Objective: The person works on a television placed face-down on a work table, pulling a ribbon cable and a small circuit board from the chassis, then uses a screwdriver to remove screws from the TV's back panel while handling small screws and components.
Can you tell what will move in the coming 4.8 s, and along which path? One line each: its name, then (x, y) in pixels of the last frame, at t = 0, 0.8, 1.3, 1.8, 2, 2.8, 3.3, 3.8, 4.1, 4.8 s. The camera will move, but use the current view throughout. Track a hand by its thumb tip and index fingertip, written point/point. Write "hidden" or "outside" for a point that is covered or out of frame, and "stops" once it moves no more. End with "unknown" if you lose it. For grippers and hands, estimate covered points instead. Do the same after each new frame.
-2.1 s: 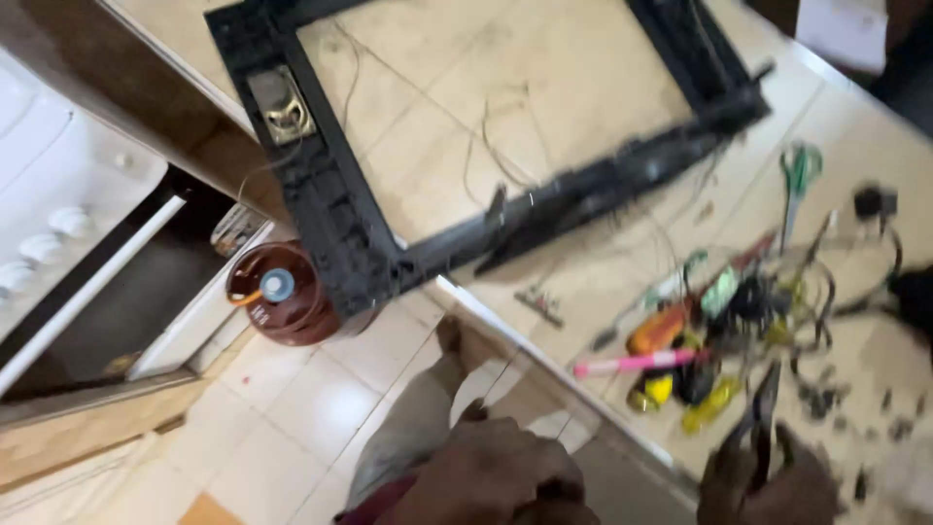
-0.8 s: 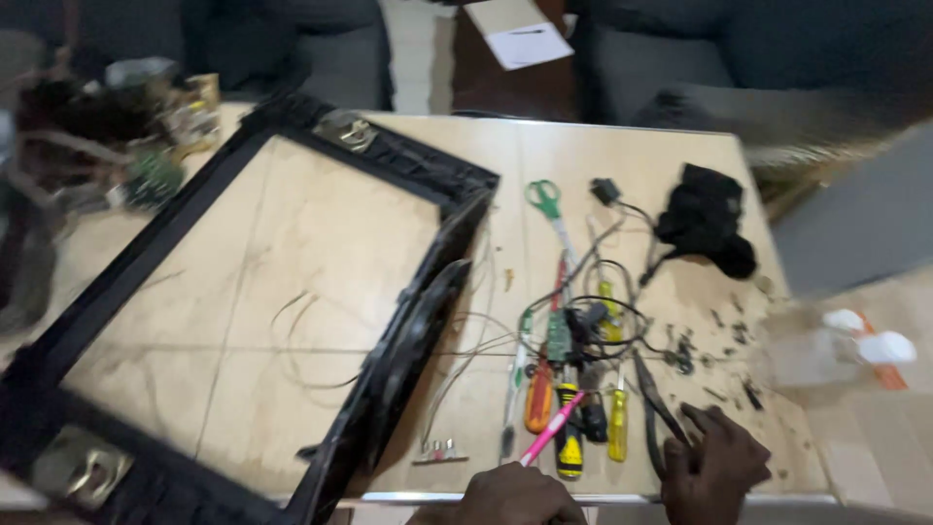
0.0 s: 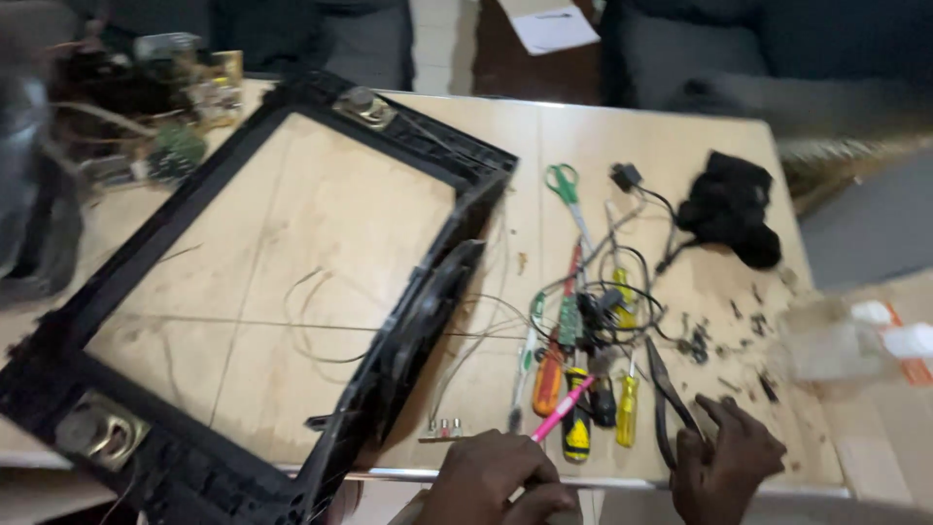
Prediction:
pink toothbrush: (569, 401) (569, 401) (569, 401) (569, 401) (569, 401) (569, 401) (569, 401) (546, 357) (538, 344) (583, 357)
yellow and black screwdriver: (577, 423) (577, 423) (577, 423) (577, 423) (577, 423) (577, 423) (577, 423) (544, 361) (536, 361) (565, 370)
orange and red screwdriver: (548, 379) (548, 379) (548, 379) (548, 379) (548, 379) (548, 379) (548, 379) (535, 340) (526, 334) (535, 353)
small yellow screwdriver: (627, 411) (627, 411) (627, 411) (627, 411) (627, 411) (627, 411) (621, 384) (627, 372) (640, 394) (628, 397)
screwdriver with black taped handle: (602, 400) (602, 400) (602, 400) (602, 400) (602, 400) (602, 400) (602, 400) (575, 369) (599, 379) (610, 381)
black cable with plug: (604, 311) (604, 311) (604, 311) (604, 311) (604, 311) (604, 311) (604, 311) (604, 311) (604, 311) (634, 312)
small green circuit board: (569, 321) (569, 321) (569, 321) (569, 321) (569, 321) (569, 321) (569, 321) (569, 321) (567, 295) (579, 304)
left hand: (567, 504)/(546, 487) (557, 489)/(537, 482) (536, 505)/(541, 490) (540, 515)/(521, 493) (539, 502)/(530, 481) (535, 463)/(542, 449) (489, 488)/(491, 477) (541, 428)/(545, 414) (530, 419)/(531, 410) (568, 444)/(566, 436)
right hand: (684, 428)/(706, 400) (691, 414)/(716, 386) (687, 409)/(712, 384) (694, 410)/(717, 396) (691, 404)/(716, 392) (650, 417)/(666, 392) (624, 428)/(640, 393) (558, 418)/(564, 371) (610, 435)/(633, 401) (609, 380)/(642, 320)

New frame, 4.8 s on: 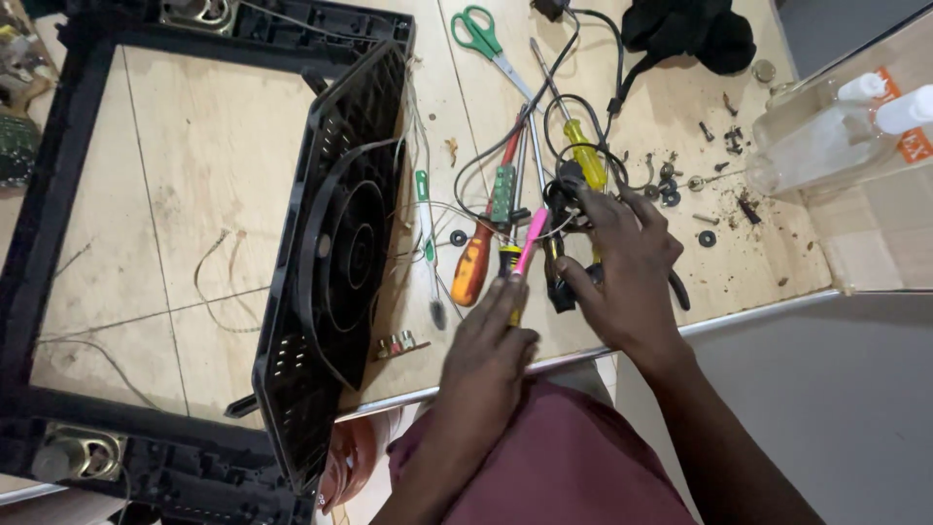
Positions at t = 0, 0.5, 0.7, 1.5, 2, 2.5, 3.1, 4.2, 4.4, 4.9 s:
pink toothbrush: (531, 245) (529, 242) (535, 248) (525, 285) (536, 279) (524, 292) stops
yellow and black screwdriver: (510, 270) (521, 264) (530, 281) (518, 295) (513, 310) (507, 325) stops
small yellow screwdriver: (588, 277) (580, 281) (584, 287) (581, 284) (580, 282) (577, 314) stops
screwdriver with black taped handle: (558, 274) (552, 272) (558, 275) (549, 290) (553, 300) (543, 313) stops
black cable with plug: (569, 187) (558, 190) (567, 196) (544, 222) (556, 219) (511, 207) (533, 222) stops
small green circuit board: (503, 194) (483, 211) stops
small metal screw: hidden hidden hidden hidden hidden hidden (551, 239) (494, 286) (492, 289) (551, 370)
left hand: (530, 348)/(527, 339) (560, 329)/(560, 316) (550, 324)/(553, 313) (533, 348)/(535, 332) (564, 312)/(567, 295) (587, 228)/(616, 192) (536, 238)/(536, 223) (461, 277)/(462, 297) (475, 279)/(466, 292) (563, 388)/(542, 382)
right hand: (560, 268)/(584, 188) (588, 273)/(596, 229) (593, 262)/(610, 199) (536, 298)/(554, 229) (576, 287)/(591, 227) (608, 309)/(610, 258) (749, 285)/(754, 261) (674, 186)/(676, 172) (687, 190)/(689, 177) (569, 393)/(569, 369)

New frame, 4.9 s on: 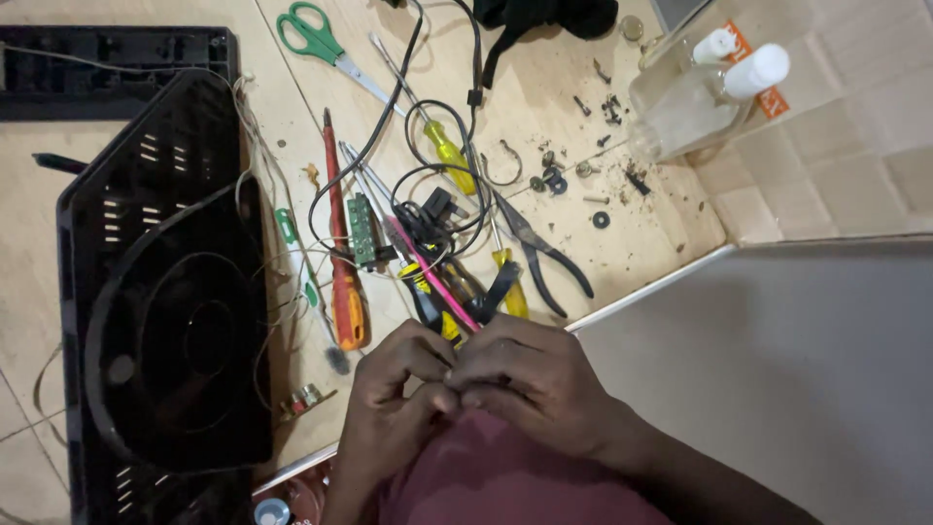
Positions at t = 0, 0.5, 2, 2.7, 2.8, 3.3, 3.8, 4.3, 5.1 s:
small metal screw: (446, 379) (443, 432) hidden hidden hidden outside outside outside hidden
left hand: (461, 395)/(442, 390) (430, 444)/(429, 430) outside outside outside outside outside outside (143, 364)/(150, 352)
right hand: (466, 401)/(460, 378) (450, 428)/(458, 413) (94, 523)/(159, 484) outside outside outside outside outside (170, 374)/(145, 365)

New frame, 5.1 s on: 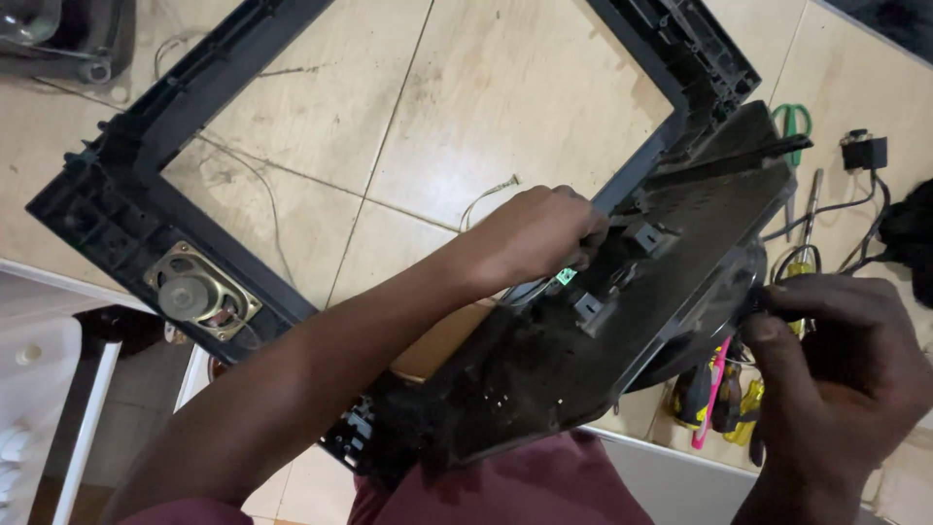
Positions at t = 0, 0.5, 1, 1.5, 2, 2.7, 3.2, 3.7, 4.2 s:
left hand: (582, 250)/(591, 245) (586, 251)/(581, 253) (649, 182)/(627, 162) (901, 523)/(911, 491) (710, 488)/(710, 427) (894, 499)/(925, 455) (925, 498)/outside (545, 443)/(545, 439) (624, 352)/(627, 339)
right hand: (762, 322)/(793, 312) (753, 313)/(778, 299) (821, 378)/(854, 364) (865, 482)/(863, 493) (887, 433)/(893, 425) outside (911, 443)/(907, 426) (891, 404)/(901, 401) (824, 474)/(829, 468)

